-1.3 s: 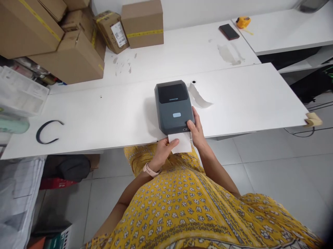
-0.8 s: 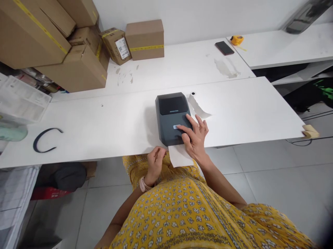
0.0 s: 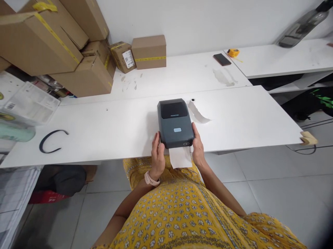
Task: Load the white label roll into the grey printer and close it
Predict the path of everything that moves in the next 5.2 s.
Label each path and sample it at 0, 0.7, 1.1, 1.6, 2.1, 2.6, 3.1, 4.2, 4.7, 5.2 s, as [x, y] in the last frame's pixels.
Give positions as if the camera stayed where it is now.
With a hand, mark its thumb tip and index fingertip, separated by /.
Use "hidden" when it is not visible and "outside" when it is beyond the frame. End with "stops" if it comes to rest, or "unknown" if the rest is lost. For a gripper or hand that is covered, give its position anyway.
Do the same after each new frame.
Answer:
grey label printer: [175, 123] [173, 113] [174, 110] [174, 109] [174, 110] [173, 111] [173, 111] [174, 111] [173, 108] [173, 108]
large white label roll: hidden [173, 120] [173, 120] [171, 119] [207, 114] [196, 96] [190, 86] [183, 104] stops
small white paper roll: [192, 103] [192, 103] [192, 103] [192, 103] [192, 103] [192, 103] [195, 103] [201, 103] [174, 123] [177, 119]
left hand: [162, 143]/[159, 132] [159, 124]/[156, 117] [163, 125]/[159, 116] [162, 125]/[160, 117] [161, 125]/[161, 119] [160, 125]/[161, 118] [160, 125]/[161, 117] [160, 125]/[161, 117] [161, 125]/[161, 117] [164, 124]/[160, 114]
right hand: [194, 138]/[194, 123] [184, 61]/[190, 38] [182, 69]/[188, 49] [169, 128]/[163, 112] [209, 125]/[197, 105] unknown

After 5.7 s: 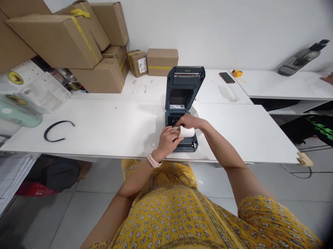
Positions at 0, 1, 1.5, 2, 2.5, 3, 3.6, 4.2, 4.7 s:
grey label printer: [181, 114] [182, 117] [181, 128] [182, 128] [184, 126] [183, 127] [183, 128] [182, 116] [182, 115]
left hand: [183, 137]/[181, 138] [183, 157]/[187, 159] [182, 161]/[182, 156] [181, 154]/[178, 145] [172, 153]/[174, 166] [186, 158]/[178, 168] [169, 143]/[167, 131] [171, 122]/[168, 115] [172, 127]/[167, 116]
right hand: [180, 129]/[179, 131] [207, 79]/[192, 79] [194, 142]/[186, 138] [191, 143]/[196, 130] [200, 147]/[194, 132] [194, 145]/[187, 135] [198, 144]/[194, 130] [204, 74]/[213, 58] [185, 111]/[179, 110]

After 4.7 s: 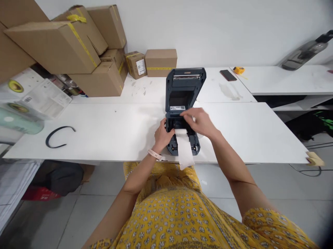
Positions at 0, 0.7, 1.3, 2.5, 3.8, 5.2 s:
grey label printer: [182, 116] [181, 117] [181, 117] [181, 117] [181, 119] [183, 132]
large white label roll: [195, 103] [195, 103] [195, 103] [208, 105] [179, 126] [179, 126]
small white paper roll: [181, 131] [204, 124] [215, 126] stops
left hand: [173, 129]/[167, 118] [172, 129]/[167, 118] [170, 129]/[167, 117] [169, 131]/[166, 117] [171, 129]/[164, 118] [170, 141]/[161, 136]
right hand: [185, 113]/[178, 112] [204, 129]/[195, 123] [214, 128]/[215, 122] [200, 113]/[196, 103] [196, 65]/[184, 72] [191, 143]/[191, 132]

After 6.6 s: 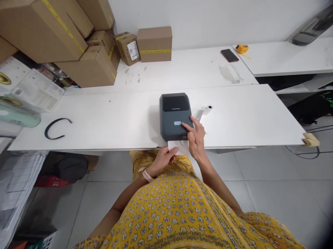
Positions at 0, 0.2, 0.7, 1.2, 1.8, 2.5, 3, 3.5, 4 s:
grey label printer: [175, 117] [175, 117] [175, 117] [176, 117] [175, 104] [175, 103] [175, 101] [175, 105] [174, 106]
large white label roll: [174, 113] [174, 113] [174, 113] [174, 113] [174, 113] [173, 112] [175, 114] [211, 82] [192, 101]
left hand: [179, 147]/[175, 156] [177, 148]/[175, 158] [156, 133]/[155, 125] [164, 133]/[159, 123] [164, 109]/[158, 102] [164, 118]/[159, 104] stops
right hand: [189, 132]/[181, 123] [183, 128]/[175, 125] [192, 128]/[191, 114] [190, 132]/[193, 119] [194, 62]/[197, 47] [169, 113]/[166, 102] [174, 119]/[166, 110] [206, 90]/[202, 76] [193, 106]/[191, 95]

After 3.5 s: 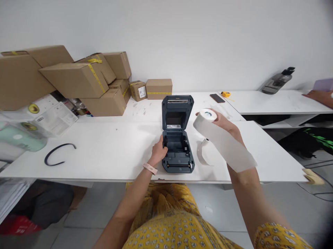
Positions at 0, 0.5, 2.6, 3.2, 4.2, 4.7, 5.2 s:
grey label printer: [177, 136] [176, 136] [177, 133] [176, 135] [177, 147] stops
large white label roll: [206, 120] [192, 133] [189, 138] stops
small white paper roll: [205, 142] [205, 142] [179, 143] [177, 149] stops
left hand: [165, 148]/[161, 134] [164, 148]/[161, 134] [174, 154]/[176, 149] [182, 177]/[183, 179] [178, 176]/[176, 162] [168, 179]/[169, 179] [186, 177]/[182, 184]
right hand: [203, 127]/[198, 115] [193, 138]/[190, 128] [175, 149]/[173, 145] [192, 99]/[189, 92] [193, 168]/[184, 158] [196, 169]/[187, 156] [191, 170]/[183, 158]

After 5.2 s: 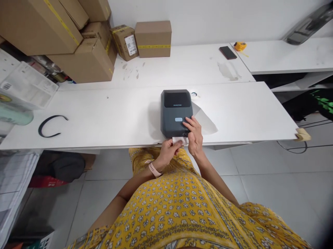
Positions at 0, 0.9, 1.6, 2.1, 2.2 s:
grey label printer: [177, 113] [179, 107] [176, 99] stops
left hand: [184, 140]/[180, 147] [155, 125]/[156, 115] [172, 107]/[164, 96] [169, 112]/[163, 97] [169, 113]/[162, 98]
right hand: [190, 133]/[183, 122] [203, 125]/[204, 109] [186, 76]/[186, 69] [174, 80]/[172, 79] [172, 94]/[169, 95]

